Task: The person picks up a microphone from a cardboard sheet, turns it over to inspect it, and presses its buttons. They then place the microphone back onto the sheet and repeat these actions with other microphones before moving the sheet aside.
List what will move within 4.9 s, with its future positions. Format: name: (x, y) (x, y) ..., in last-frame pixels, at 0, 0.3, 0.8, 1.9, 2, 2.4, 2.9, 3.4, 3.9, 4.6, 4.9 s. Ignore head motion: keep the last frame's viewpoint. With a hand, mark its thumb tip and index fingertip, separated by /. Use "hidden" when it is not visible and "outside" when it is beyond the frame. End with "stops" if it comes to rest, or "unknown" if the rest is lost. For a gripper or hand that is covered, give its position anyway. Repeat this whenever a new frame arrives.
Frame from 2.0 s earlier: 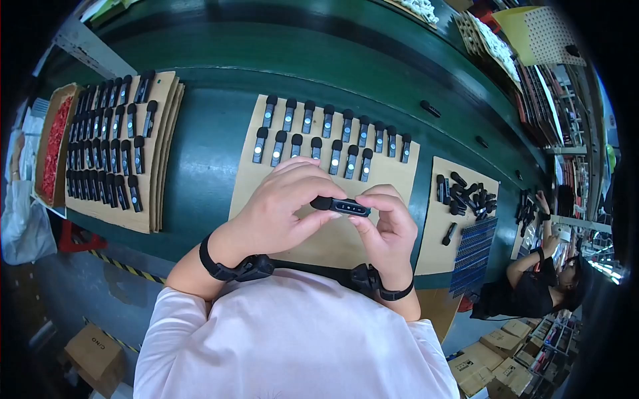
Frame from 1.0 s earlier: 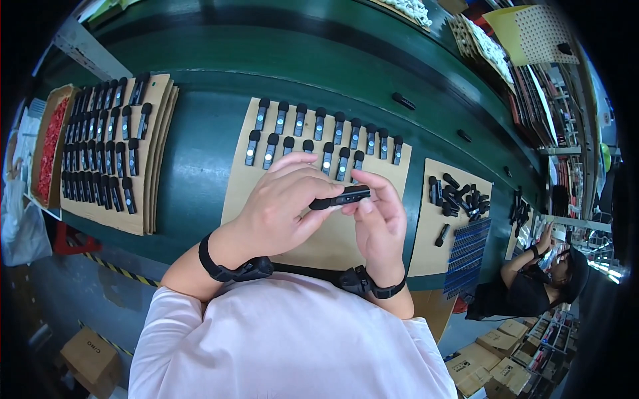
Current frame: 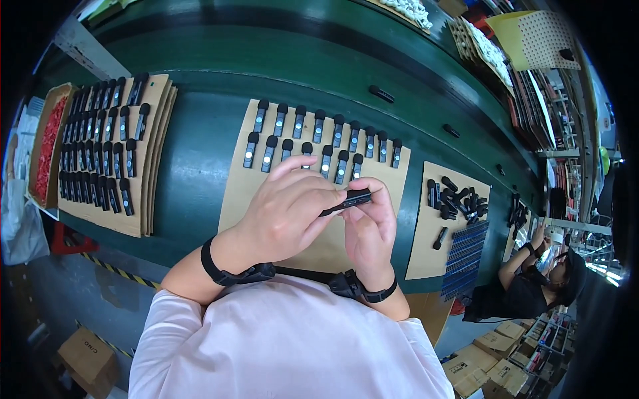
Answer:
small black microphone: (343, 202) (344, 202) (343, 201) (367, 186) (369, 178) (370, 172) stops
small black microphone: (381, 94) (381, 94) (381, 94) (381, 94) (381, 94) (381, 94) (381, 94) (289, 56) (317, 151) (318, 221) (318, 222)
small black microphone: (451, 131) (451, 131) (451, 131) (451, 131) (451, 131) (451, 131) (412, 103) (421, 97) (419, 201) (402, 326) (402, 315)
left hand: (328, 208)/(341, 198) (329, 208)/(340, 198) (329, 206)/(340, 197) (293, 240)/(301, 226) (294, 240)/(298, 228) (293, 240)/(298, 225) (260, 74)/(259, 66) (276, 64)/(277, 55) (287, 155)/(288, 144) (301, 229)/(309, 207) (302, 227)/(310, 208)
right hand: (349, 210)/(352, 185) (347, 210)/(351, 184) (352, 207)/(351, 184) (368, 208)/(369, 196) (368, 200)/(370, 189) (374, 195)/(377, 181) (416, 119)/(418, 107) (412, 115)/(413, 101) (366, 205)/(363, 186) (328, 230)/(337, 206) (327, 232)/(338, 208)

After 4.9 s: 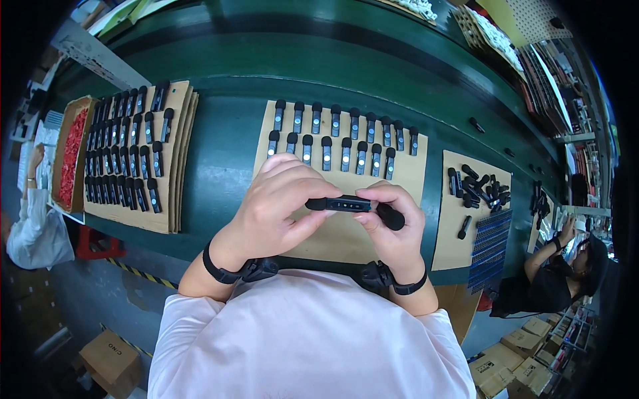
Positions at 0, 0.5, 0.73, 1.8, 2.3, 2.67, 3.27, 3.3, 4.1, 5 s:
small black microphone: (338, 204) (341, 200) (390, 180) (402, 165) stops
small black microphone: (390, 215) (386, 215) (419, 196) (416, 189) (348, 200) (340, 195) (339, 195) (339, 195) (355, 196) (411, 172)
left hand: (324, 214)/(330, 194) (327, 215)/(333, 188) (300, 233)/(311, 204) (288, 239)/(300, 209) (328, 218)/(334, 192) (326, 210)/(329, 189) (329, 210)/(335, 187) (329, 210)/(335, 188) (336, 215)/(339, 190) (289, 255)/(304, 220)
right hand: (349, 218)/(358, 195) (355, 212)/(357, 191) (399, 192)/(399, 174) (407, 197)/(408, 185) (343, 216)/(345, 177) (350, 214)/(347, 189) (347, 213)/(352, 189) (347, 213)/(352, 190) (364, 205)/(368, 190) (412, 194)/(416, 186)

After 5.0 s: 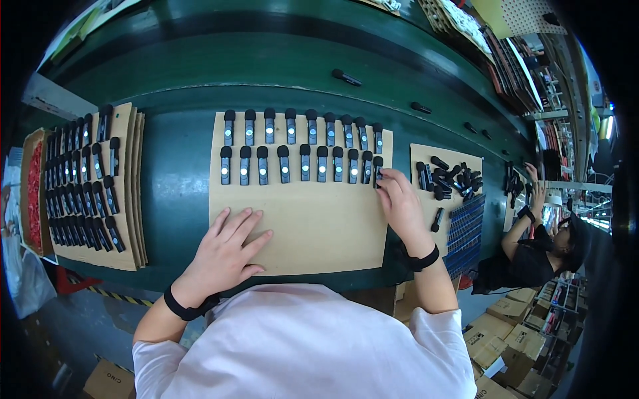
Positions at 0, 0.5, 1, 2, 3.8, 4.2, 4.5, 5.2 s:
small black microphone: (346, 77) (346, 77) (346, 77) (264, 240) (264, 287) (266, 279) (276, 268) (233, 221)
small black microphone: (420, 108) (420, 108) (395, 77) (242, 294) (259, 324) (264, 308) (259, 302) (226, 269)
left hand: (260, 272)/(269, 235) (261, 272)/(270, 235) (261, 273)/(271, 236) (259, 249)/(252, 214) (281, 278)/(272, 270) (283, 274)/(272, 265) (279, 269)/(273, 261) (234, 250)/(223, 238)
right hand: (380, 192)/(383, 184) (410, 133)/(412, 120) (397, 90)/(397, 79) (298, 245)/(300, 223) (295, 262)/(294, 253) (299, 256)/(292, 248) (318, 248)/(305, 246) (260, 230)/(247, 217)

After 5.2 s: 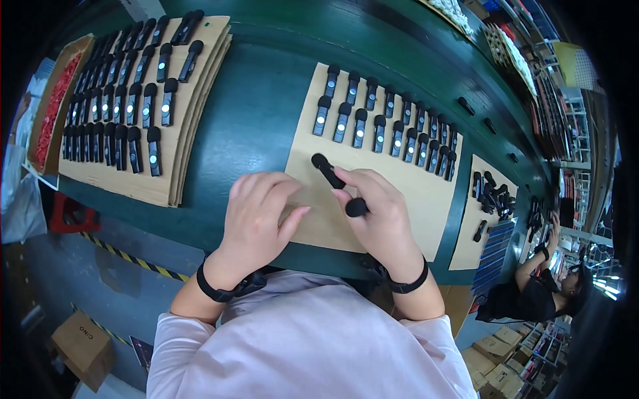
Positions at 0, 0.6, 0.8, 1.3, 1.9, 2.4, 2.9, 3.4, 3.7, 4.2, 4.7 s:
small black microphone: (329, 171) (311, 156) stops
small black microphone: (356, 207) (320, 191) (323, 198) (323, 222) (334, 229) (342, 180) (323, 173) (328, 163) stops
small black microphone: (466, 106) (466, 106) (466, 106) (466, 106) (466, 106) (466, 106) (466, 106) (466, 106) (466, 106) (466, 106) (389, 38)
small black microphone: (490, 125) (490, 125) (490, 125) (490, 125) (490, 125) (490, 125) (490, 125) (490, 125) (490, 125) (490, 125) (470, 67)
left hand: (303, 210)/(299, 191) (295, 219)/(297, 204) (296, 221)/(296, 202) (302, 233)/(306, 209) (325, 237)/(328, 216) (298, 197)/(307, 168) (296, 179)/(312, 157) (298, 181)/(315, 157) (303, 175)/(317, 144) (350, 50)/(354, 36) (345, 43)/(350, 34)
right hand: (343, 192)/(339, 172) (322, 186)/(321, 174) (325, 194)/(322, 178) (333, 235)/(333, 203) (348, 238)/(350, 211) (351, 193)/(356, 172) (325, 199)/(321, 183) (326, 191)/(326, 172) (360, 194)/(363, 173) (442, 93)/(445, 87) (414, 76)/(415, 67)

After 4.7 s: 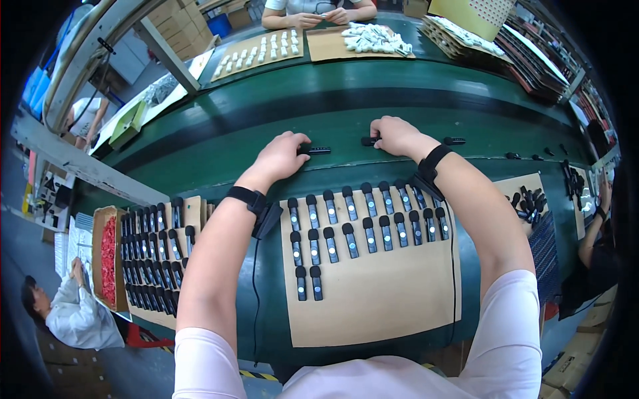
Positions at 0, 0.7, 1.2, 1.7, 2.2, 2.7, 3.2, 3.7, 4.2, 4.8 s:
small black microphone: (313, 151) (335, 287) (328, 341) (339, 304) (336, 292) (336, 281) stops
small black microphone: (375, 142) (409, 296) (384, 335) (364, 321) (337, 321) (338, 313) (339, 329) (341, 330) (361, 292) (355, 275)
left hand: (302, 156)/(303, 143) (320, 270)/(317, 251) (328, 323)/(323, 312) (315, 318)/(307, 301) (306, 302)/(296, 290) (331, 324)/(327, 309) (326, 328)/(322, 317) (339, 329)/(334, 316) (313, 314)/(304, 294) (292, 293)/(284, 278)
right hand: (377, 145)/(375, 134) (388, 278)/(378, 255) (352, 322)/(352, 298) (353, 301)/(351, 287) (354, 310)/(345, 297) (353, 305)/(347, 286) (361, 325)/(357, 299) (360, 328)/(357, 308) (373, 294)/(370, 284) (368, 291)/(360, 285)

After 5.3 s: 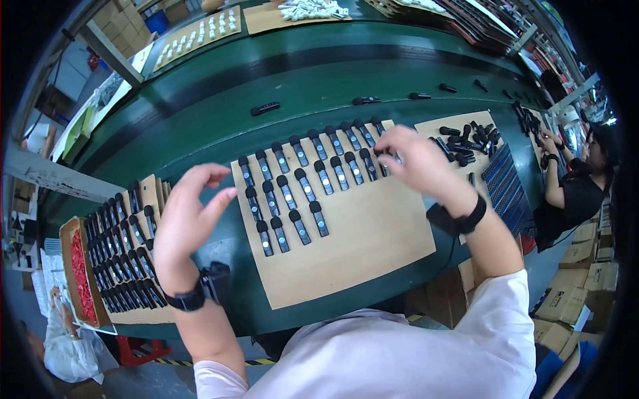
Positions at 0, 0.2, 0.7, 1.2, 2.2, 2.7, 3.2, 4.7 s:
small black microphone: (265, 109) (265, 109) (246, 113) (231, 111) (307, 285) (298, 263) (293, 253) (324, 261)
small black microphone: (366, 101) (366, 101) (348, 84) (368, 174) (356, 273) (350, 238) (343, 224) (339, 211)
left hand: (230, 191)/(221, 171) (225, 147)/(219, 137) (234, 124)/(230, 117) (230, 119)/(227, 113) (343, 280)/(325, 260) (317, 264)/(302, 242) (296, 257)/(288, 236) (327, 272)/(318, 256)
right hand: (384, 161)/(383, 150) (387, 116)/(387, 109) (356, 100)/(355, 93) (369, 198)/(365, 177) (349, 272)/(346, 254) (361, 240)/(355, 219) (356, 240)/(348, 230) (347, 263)/(341, 242)

